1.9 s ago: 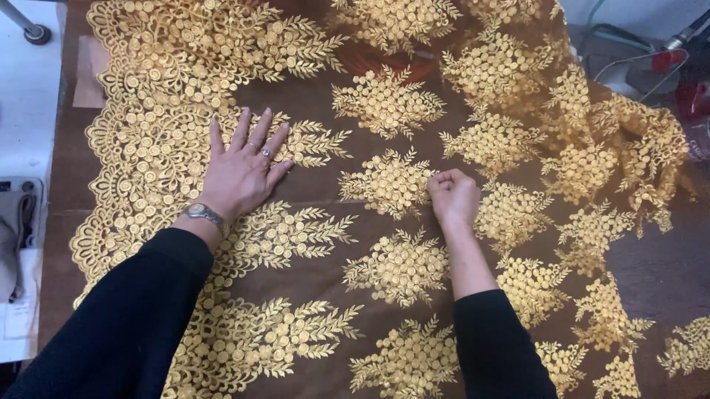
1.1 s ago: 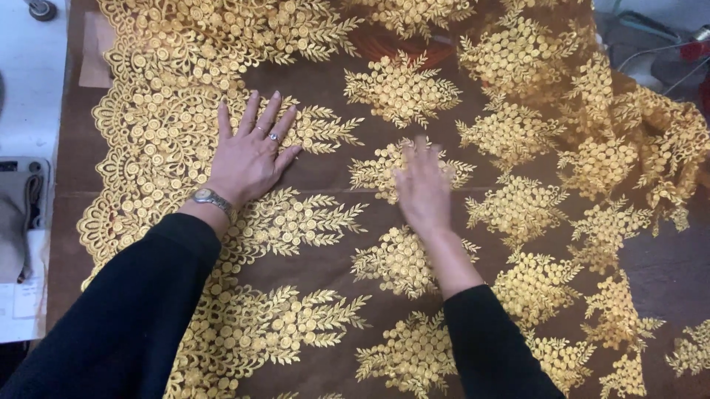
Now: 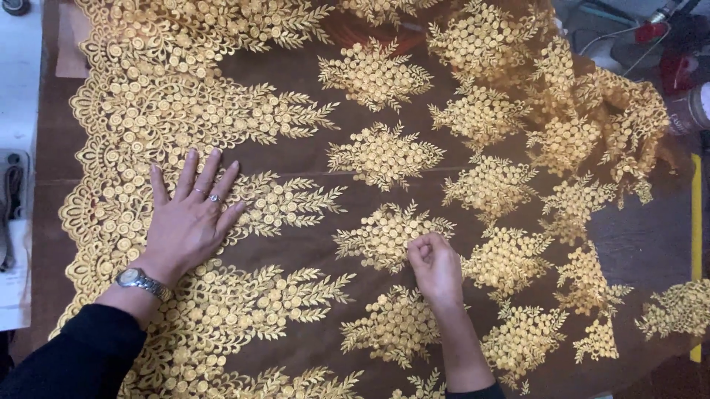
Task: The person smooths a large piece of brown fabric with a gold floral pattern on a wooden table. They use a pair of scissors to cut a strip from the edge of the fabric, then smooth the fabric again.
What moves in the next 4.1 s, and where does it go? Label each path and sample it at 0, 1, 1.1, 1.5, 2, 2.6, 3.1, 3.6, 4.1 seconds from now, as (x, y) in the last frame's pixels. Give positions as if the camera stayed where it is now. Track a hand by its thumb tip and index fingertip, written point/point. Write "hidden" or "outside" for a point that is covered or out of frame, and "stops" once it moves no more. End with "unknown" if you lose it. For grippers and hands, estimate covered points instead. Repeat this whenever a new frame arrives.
brown sheer fabric with gold floral embroidery: (385, 184) (385, 185) (384, 186) (383, 182) (383, 183) (383, 181) (395, 185) (402, 187) (404, 192)
left hand: (245, 203)/(237, 167) (269, 239)/(262, 195) (290, 255)/(288, 210) (318, 276)/(320, 234) (319, 276)/(319, 233) (319, 275)/(319, 233) (367, 269)/(366, 227) (408, 279)/(411, 239) (425, 269)/(421, 231)
right hand: (409, 249)/(414, 252) (449, 272)/(458, 257) (456, 278)/(456, 276) (417, 287)/(423, 289) (423, 297)/(428, 300) (427, 307)/(432, 312) (430, 283)/(435, 275) (475, 281)/(480, 253) (558, 279)/(562, 257)

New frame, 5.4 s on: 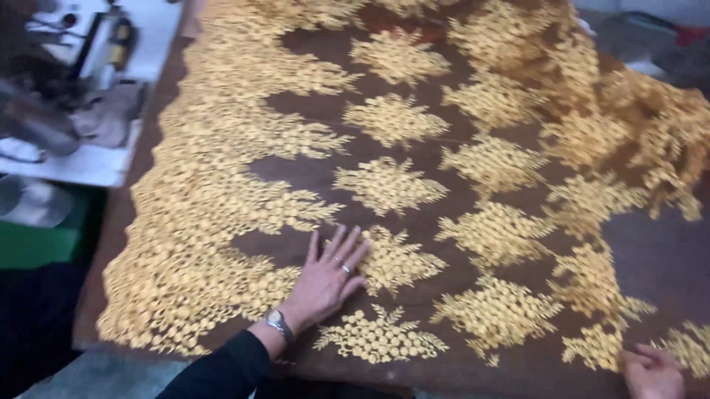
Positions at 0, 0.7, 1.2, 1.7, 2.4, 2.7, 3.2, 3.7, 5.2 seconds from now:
brown sheer fabric with gold floral embroidery: (393, 146) (387, 143) (380, 143) (389, 142) (378, 142) (378, 139) (382, 140) (380, 139) (387, 142)
left hand: (368, 279)/(371, 241) (260, 206)/(260, 178) (258, 206)/(256, 176) (322, 237)/(324, 203) (372, 256)/(386, 226) (374, 259)/(388, 229) (374, 260)/(386, 229) (376, 261)/(387, 229) (392, 367)/(416, 337)
right hand: (622, 349)/(631, 344) (292, 255)/(277, 227) (315, 387)/(286, 362) (377, 378)/(356, 347) (634, 338)/(640, 337) (606, 335)/(619, 338) (608, 335)/(613, 331) (621, 330)/(624, 333) (606, 342)/(619, 345)

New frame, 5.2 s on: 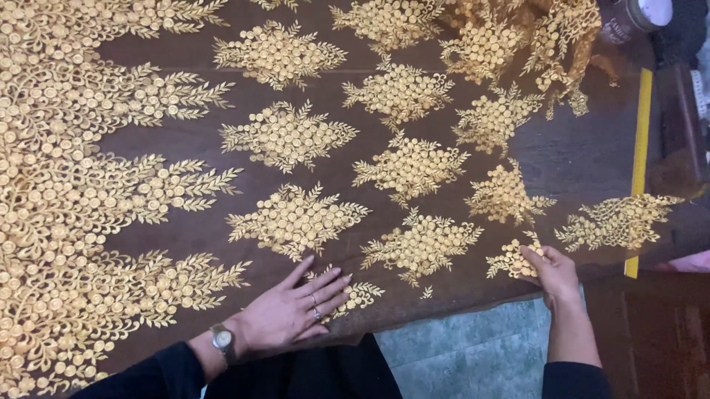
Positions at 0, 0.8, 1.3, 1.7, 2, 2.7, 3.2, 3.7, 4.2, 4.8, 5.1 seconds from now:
brown sheer fabric with gold floral embroidery: (284, 89) (283, 89) (285, 85) (285, 86) (284, 86) (278, 93) (269, 95) (269, 100) (296, 88) stops
left hand: (329, 332)/(348, 296) (331, 324)/(328, 300) (342, 319)/(334, 294) (328, 304)/(324, 304) (332, 320)/(327, 318) (351, 230)/(351, 199) (426, 164)/(411, 128) stops
right hand: (522, 249)/(532, 248) (546, 250)/(546, 247) (554, 244)/(552, 242) (535, 245)/(548, 244) (527, 253)/(539, 255) (557, 178)/(554, 180) (599, 57)/(604, 59) (621, 43)/(616, 39) (575, 76)/(572, 92) (563, 86)/(562, 98) (555, 85)/(558, 91)

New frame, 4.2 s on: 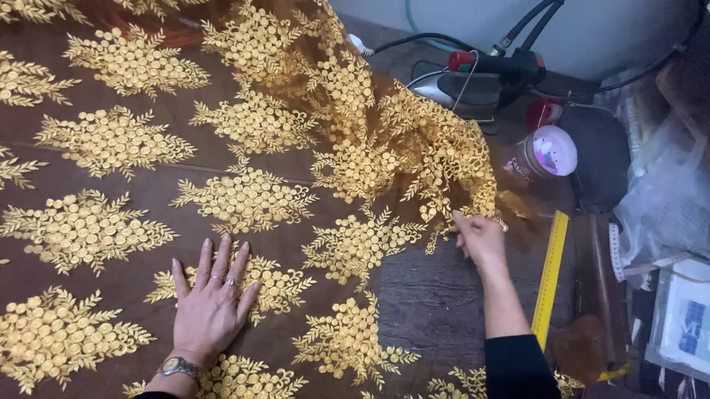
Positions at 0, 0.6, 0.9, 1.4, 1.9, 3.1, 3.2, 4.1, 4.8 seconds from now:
brown sheer fabric with gold floral embroidery: (111, 181) (110, 181) (107, 184) (106, 183) (103, 179) (106, 181) (105, 181) (93, 174) (96, 178)
left hand: (259, 286)/(246, 244) (259, 286)/(246, 244) (259, 286)/(246, 245) (260, 286)/(246, 246) (258, 286)/(244, 244) (259, 206)/(248, 173) (259, 206)/(248, 173) (234, 189)/(229, 158) (220, 184)/(221, 155)
right hand: (455, 215)/(452, 231) (443, 222)/(441, 236) (435, 220)/(435, 227) (440, 246)/(443, 261) (416, 173)/(417, 178) (398, 170)/(413, 162) (378, 181)/(396, 166) (255, 196)/(245, 159) (320, 220)/(334, 195)

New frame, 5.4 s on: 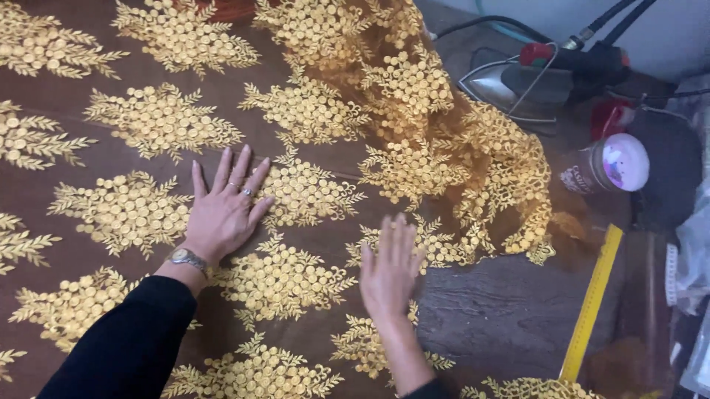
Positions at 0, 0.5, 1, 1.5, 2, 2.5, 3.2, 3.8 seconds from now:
brown sheer fabric with gold floral embroidery: (152, 158) (156, 163) (172, 171) (187, 183) (190, 188) (193, 201) (159, 201) (127, 196)
left hand: (275, 199)/(269, 163) (309, 212)/(308, 179) (341, 256)/(344, 217) (378, 301)/(388, 265) (397, 369)/(406, 325) outside/(418, 391) outside/(362, 362) (149, 328)/(147, 282)
right hand: (361, 244)/(383, 217) (388, 216)/(400, 192) (348, 296)/(369, 263) (451, 344)/(468, 317) (448, 343)/(464, 315) (447, 343)/(463, 314) (371, 378)/(383, 342) (248, 341)/(266, 298)

